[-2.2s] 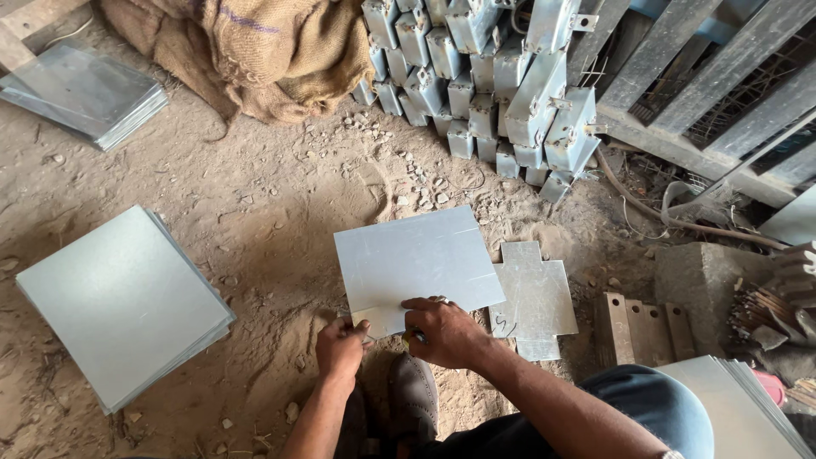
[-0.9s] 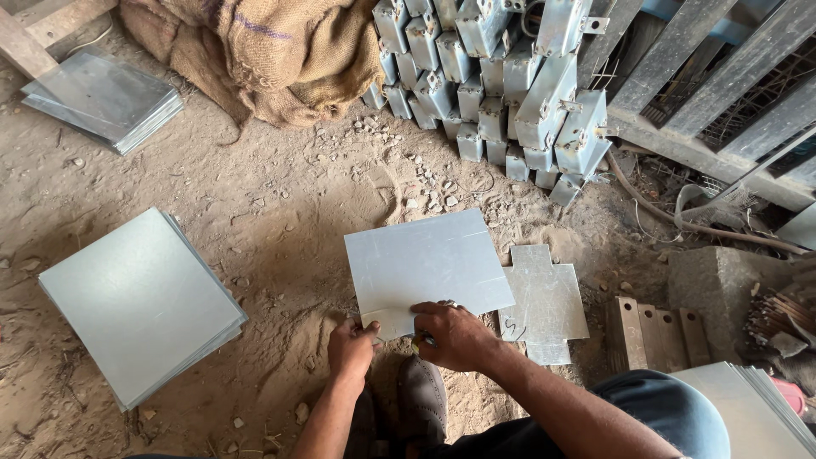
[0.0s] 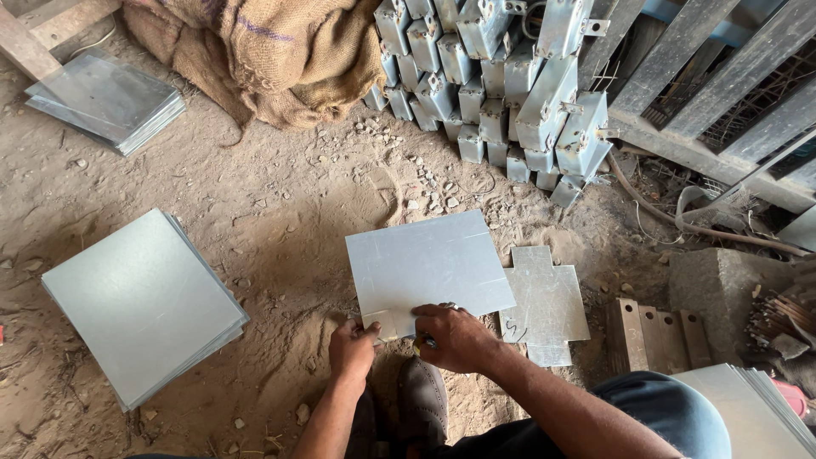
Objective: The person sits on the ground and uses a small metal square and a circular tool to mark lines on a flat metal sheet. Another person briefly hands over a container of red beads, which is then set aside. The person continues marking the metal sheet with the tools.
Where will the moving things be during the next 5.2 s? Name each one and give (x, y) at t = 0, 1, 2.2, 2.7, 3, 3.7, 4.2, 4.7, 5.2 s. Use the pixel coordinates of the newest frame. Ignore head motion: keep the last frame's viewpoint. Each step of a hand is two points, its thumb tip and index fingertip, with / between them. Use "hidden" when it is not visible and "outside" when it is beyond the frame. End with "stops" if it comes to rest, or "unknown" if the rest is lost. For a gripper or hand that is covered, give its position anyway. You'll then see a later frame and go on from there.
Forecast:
small round yellow tool: (425, 340) (425, 340) (436, 325) (434, 326) (433, 331) (438, 334) stops
left hand: (377, 326)/(374, 323) (376, 326)/(376, 323) (371, 323)/(367, 329) (385, 337)/(357, 312) (385, 349)/(366, 310) (392, 355)/(359, 307) (387, 356)/(368, 347) (382, 352)/(369, 352) (382, 359)/(369, 366)
right hand: (426, 346)/(428, 344) (425, 343)/(429, 340) (434, 326)/(441, 323) (432, 328)/(439, 326) (432, 332)/(437, 330) stops

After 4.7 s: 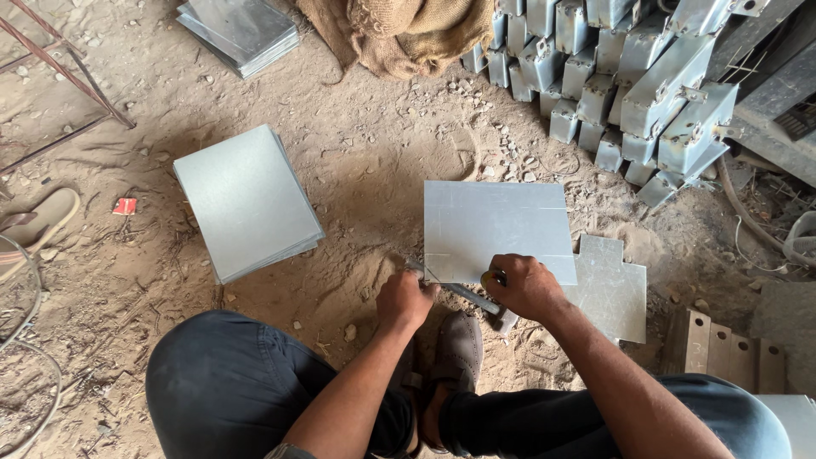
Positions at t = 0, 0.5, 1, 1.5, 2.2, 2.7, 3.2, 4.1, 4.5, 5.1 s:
small round yellow tool: (493, 278) (494, 279) (496, 278) (492, 277) (491, 275) (489, 275) (489, 276) (488, 273) (477, 273) (462, 267)
left hand: (435, 286)/(423, 284) (433, 293)/(420, 298) (414, 278)/(415, 275) (444, 260)/(440, 266) (442, 262)/(452, 268) (443, 262)/(452, 268) (442, 264)/(451, 269) stops
right hand: (487, 278)/(496, 279) (488, 279)/(496, 280) (489, 279)/(497, 281) (488, 278)/(494, 279) (487, 274)/(491, 275) (486, 274)/(492, 276) (486, 274)/(494, 277) (486, 269)/(493, 270) (473, 270)/(477, 268) (460, 268)/(466, 275)

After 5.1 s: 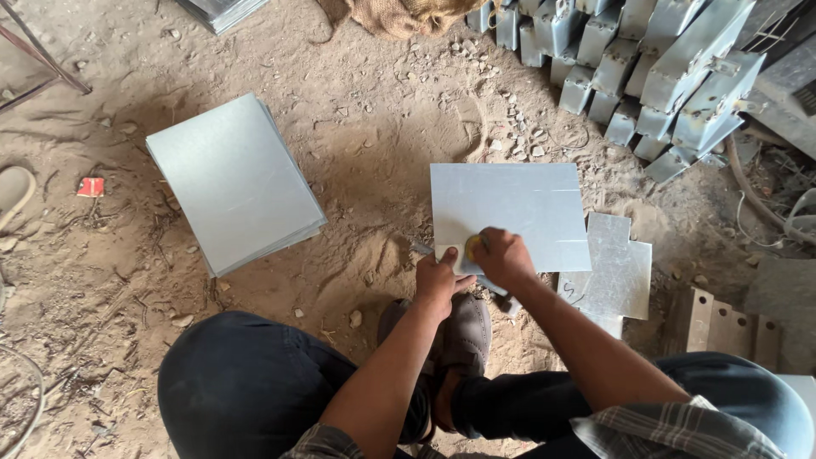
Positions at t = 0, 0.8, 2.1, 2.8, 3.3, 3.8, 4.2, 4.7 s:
small round yellow tool: (476, 247) (476, 243) (478, 240) (478, 239) (484, 243) (478, 287) (472, 229) (439, 231)
right hand: (474, 248)/(479, 255) (473, 242)/(477, 232) (474, 246)/(477, 232) (475, 249)/(478, 229) (482, 250)/(485, 227) (477, 280)/(476, 266) (477, 234)/(473, 214) (444, 231)/(435, 221)

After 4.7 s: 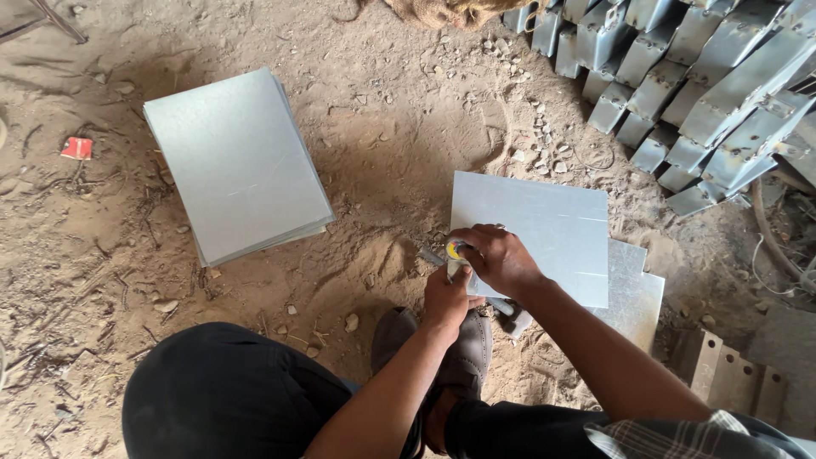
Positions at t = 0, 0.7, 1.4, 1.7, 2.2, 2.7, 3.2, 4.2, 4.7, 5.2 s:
small round yellow tool: (456, 250) (458, 253) (475, 255) (457, 252) (458, 252) (465, 253) (484, 257) (504, 264) (486, 282) (488, 258)
right hand: (463, 251)/(454, 238) (463, 255)/(458, 243) (472, 254)/(463, 244) (461, 252)/(452, 242) (461, 253)/(453, 243) (466, 254)/(458, 245) (486, 258)/(475, 246) (504, 272)/(508, 249) (487, 290)/(491, 268) (491, 261)/(488, 242)

